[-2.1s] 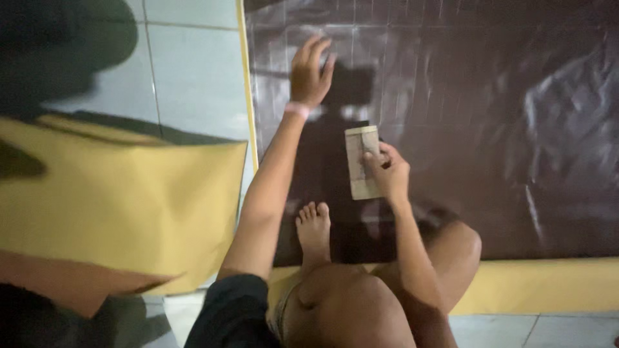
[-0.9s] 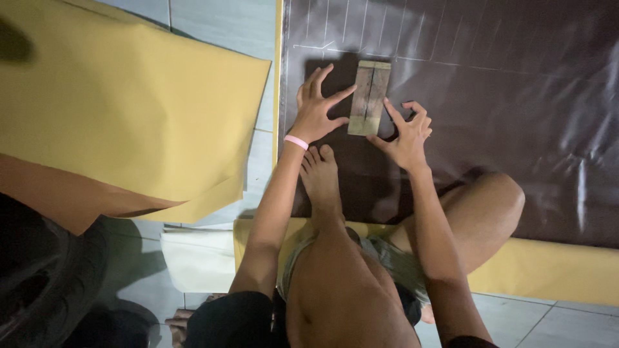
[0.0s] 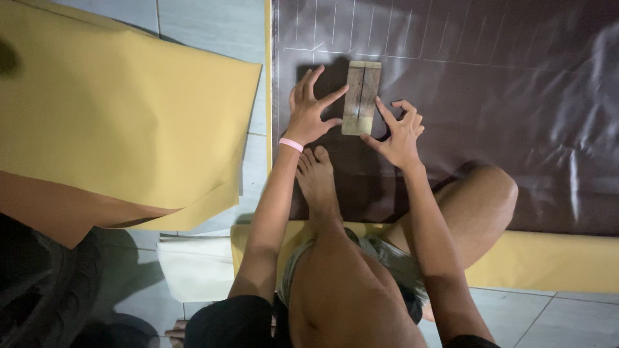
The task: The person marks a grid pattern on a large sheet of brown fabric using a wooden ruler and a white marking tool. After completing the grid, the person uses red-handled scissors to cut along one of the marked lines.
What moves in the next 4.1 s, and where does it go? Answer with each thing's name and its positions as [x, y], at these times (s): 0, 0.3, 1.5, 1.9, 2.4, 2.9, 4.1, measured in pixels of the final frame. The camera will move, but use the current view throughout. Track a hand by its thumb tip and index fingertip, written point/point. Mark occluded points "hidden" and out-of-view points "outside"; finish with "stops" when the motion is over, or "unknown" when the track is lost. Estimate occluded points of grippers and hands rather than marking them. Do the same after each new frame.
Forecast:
rectangular wooden ruler block: [362, 98] [362, 98] [363, 98] [361, 97] [364, 102] [393, 100] [395, 99]
thin marking pen: hidden hidden [356, 139] [370, 125] [390, 106] [416, 109] [429, 75]
left hand: [343, 126]/[348, 90] [337, 117]/[351, 89] [344, 127]/[370, 86] [346, 129]/[352, 73] [351, 137]/[362, 85] [375, 136]/[388, 79] [378, 135]/[402, 96]
right hand: [362, 140]/[378, 102] [366, 135]/[379, 100] [372, 151]/[361, 137] [393, 106]/[387, 100] [409, 120]/[402, 113] [443, 118]/[431, 112] [441, 84]/[437, 75]

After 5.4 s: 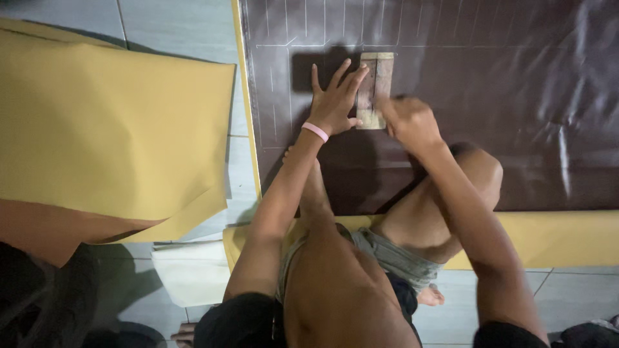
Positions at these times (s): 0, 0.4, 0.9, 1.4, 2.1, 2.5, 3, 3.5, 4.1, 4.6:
rectangular wooden ruler block: [374, 91] [402, 94] [412, 90] [412, 91] [411, 90] [410, 90] [409, 88] [411, 90] [448, 91] [458, 102]
thin marking pen: hidden [425, 89] [438, 88] [439, 86] [443, 61] [421, 130] [431, 123] hidden hidden hidden
left hand: [360, 128]/[367, 68] [385, 131]/[396, 73] [393, 128]/[406, 73] [395, 129]/[407, 77] [394, 126]/[417, 89] [393, 128]/[415, 91] [391, 126]/[414, 84] [394, 126]/[402, 69] [424, 109]/[433, 75] [361, 77]/[371, 55]
right hand: [386, 110]/[379, 94] [452, 100]/[441, 94] [470, 96]/[455, 91] [471, 95]/[455, 88] [452, 74]/[449, 63] [433, 144]/[426, 136] [446, 130]/[438, 123] [444, 133]/[437, 116] outside [452, 137]/[476, 99]

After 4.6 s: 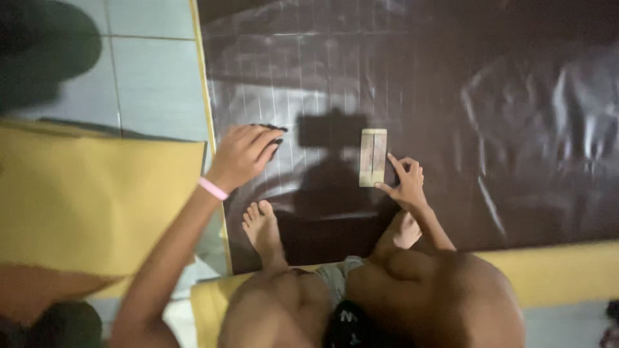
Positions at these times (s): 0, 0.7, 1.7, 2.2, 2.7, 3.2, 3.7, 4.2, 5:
rectangular wooden ruler block: [373, 158] [377, 151] [378, 151] [379, 152] [378, 152] [379, 152] [379, 152] [379, 153] [408, 152]
thin marking pen: hidden hidden hidden hidden hidden hidden [394, 184] [407, 175] [429, 161]
left hand: [275, 146]/[279, 132] [366, 164]/[364, 141] [364, 168]/[366, 141] [367, 173]/[367, 142] [366, 179]/[368, 144] [366, 178]/[384, 139] [364, 179]/[383, 140] [366, 182]/[376, 136] [396, 182]/[401, 135]
right hand: [377, 185]/[390, 155] [382, 181]/[391, 156] [381, 178]/[390, 155] [381, 179]/[390, 156] [401, 160]/[408, 147] [414, 139]/[409, 129] [407, 196]/[397, 188] [411, 171]/[402, 162] [443, 166]/[435, 162]

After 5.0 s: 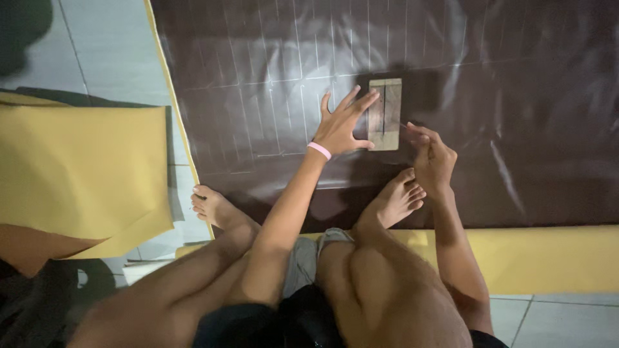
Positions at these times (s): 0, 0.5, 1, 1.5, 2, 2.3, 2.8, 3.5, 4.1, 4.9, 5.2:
rectangular wooden ruler block: [384, 115] [383, 113] [384, 113] [384, 113] [383, 113] [383, 113] [384, 113] [384, 114] [421, 108] stops
thin marking pen: [406, 127] [412, 130] [411, 132] [412, 129] hidden hidden hidden hidden hidden [483, 153] [484, 152]
left hand: [373, 153]/[377, 94] [373, 146]/[375, 94] [373, 149]/[378, 97] [373, 149]/[378, 99] [372, 148]/[390, 104] [371, 147]/[391, 104] [372, 147]/[390, 104] [375, 123]/[391, 92] [403, 125]/[394, 92] [401, 140]/[406, 96] [402, 140]/[406, 98]
right hand: [423, 133]/[415, 127] [434, 136]/[423, 131] [432, 137]/[421, 132] [435, 134]/[423, 129] [426, 97]/[421, 88] [412, 130]/[405, 117] [408, 165]/[394, 156] [422, 141]/[414, 134] [438, 145]/[453, 120] [433, 146]/[437, 124] [427, 150]/[439, 124]

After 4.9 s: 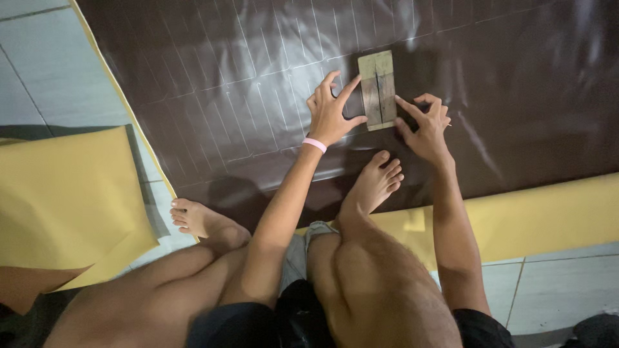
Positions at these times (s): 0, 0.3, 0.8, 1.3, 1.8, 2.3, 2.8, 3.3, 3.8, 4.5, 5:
rectangular wooden ruler block: [378, 91] [378, 90] [377, 90] [377, 89] [378, 89] [379, 90] [380, 88] [379, 87] [381, 88] [415, 79] [415, 79]
thin marking pen: [448, 124] [449, 123] [449, 123] [449, 123] [450, 124] hidden hidden hidden hidden [442, 109] [439, 102]
left hand: [365, 123]/[360, 78] [366, 123]/[361, 79] [365, 123]/[361, 79] [365, 123]/[361, 79] [372, 127]/[363, 82] [371, 125]/[384, 76] [372, 126]/[386, 75] [372, 126]/[380, 69] [374, 127]/[367, 70] [408, 119]/[404, 61] [408, 120]/[409, 67]
right hand: [399, 125]/[399, 101] [394, 129]/[401, 101] [391, 126]/[397, 100] [392, 127]/[398, 100] [403, 120]/[414, 94] [426, 67]/[419, 56] [420, 132]/[411, 119] [422, 131]/[413, 122] [406, 135]/[397, 126] [469, 114]/[454, 110] [466, 107]/[452, 103]

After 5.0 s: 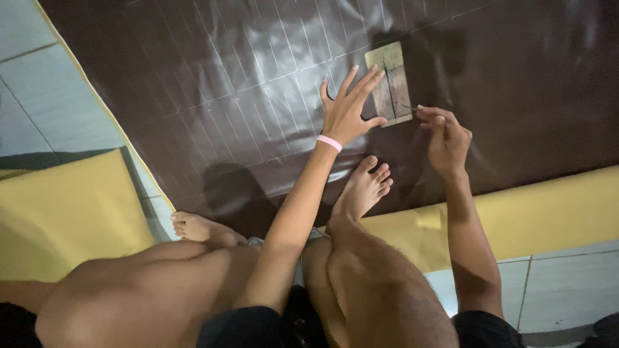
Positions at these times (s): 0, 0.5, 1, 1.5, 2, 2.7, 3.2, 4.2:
rectangular wooden ruler block: [389, 84] [389, 84] [389, 85] [390, 84] [389, 86] [391, 86] [398, 86] [430, 76]
thin marking pen: [412, 108] [413, 101] [416, 94] [418, 65] [418, 85] [418, 111] [450, 108] [515, 103]
left hand: [386, 126]/[380, 74] [387, 127]/[384, 76] [386, 120]/[382, 76] [387, 120]/[386, 79] [385, 121]/[391, 83] [384, 120]/[388, 78] [394, 118]/[387, 67] [401, 111]/[397, 83]
right hand: [439, 112]/[426, 108] [441, 103]/[426, 101] [443, 96]/[430, 93] [442, 71]/[430, 66] [423, 110]/[415, 92] [434, 114]/[425, 108] [442, 144]/[433, 137] [445, 116]/[460, 71]

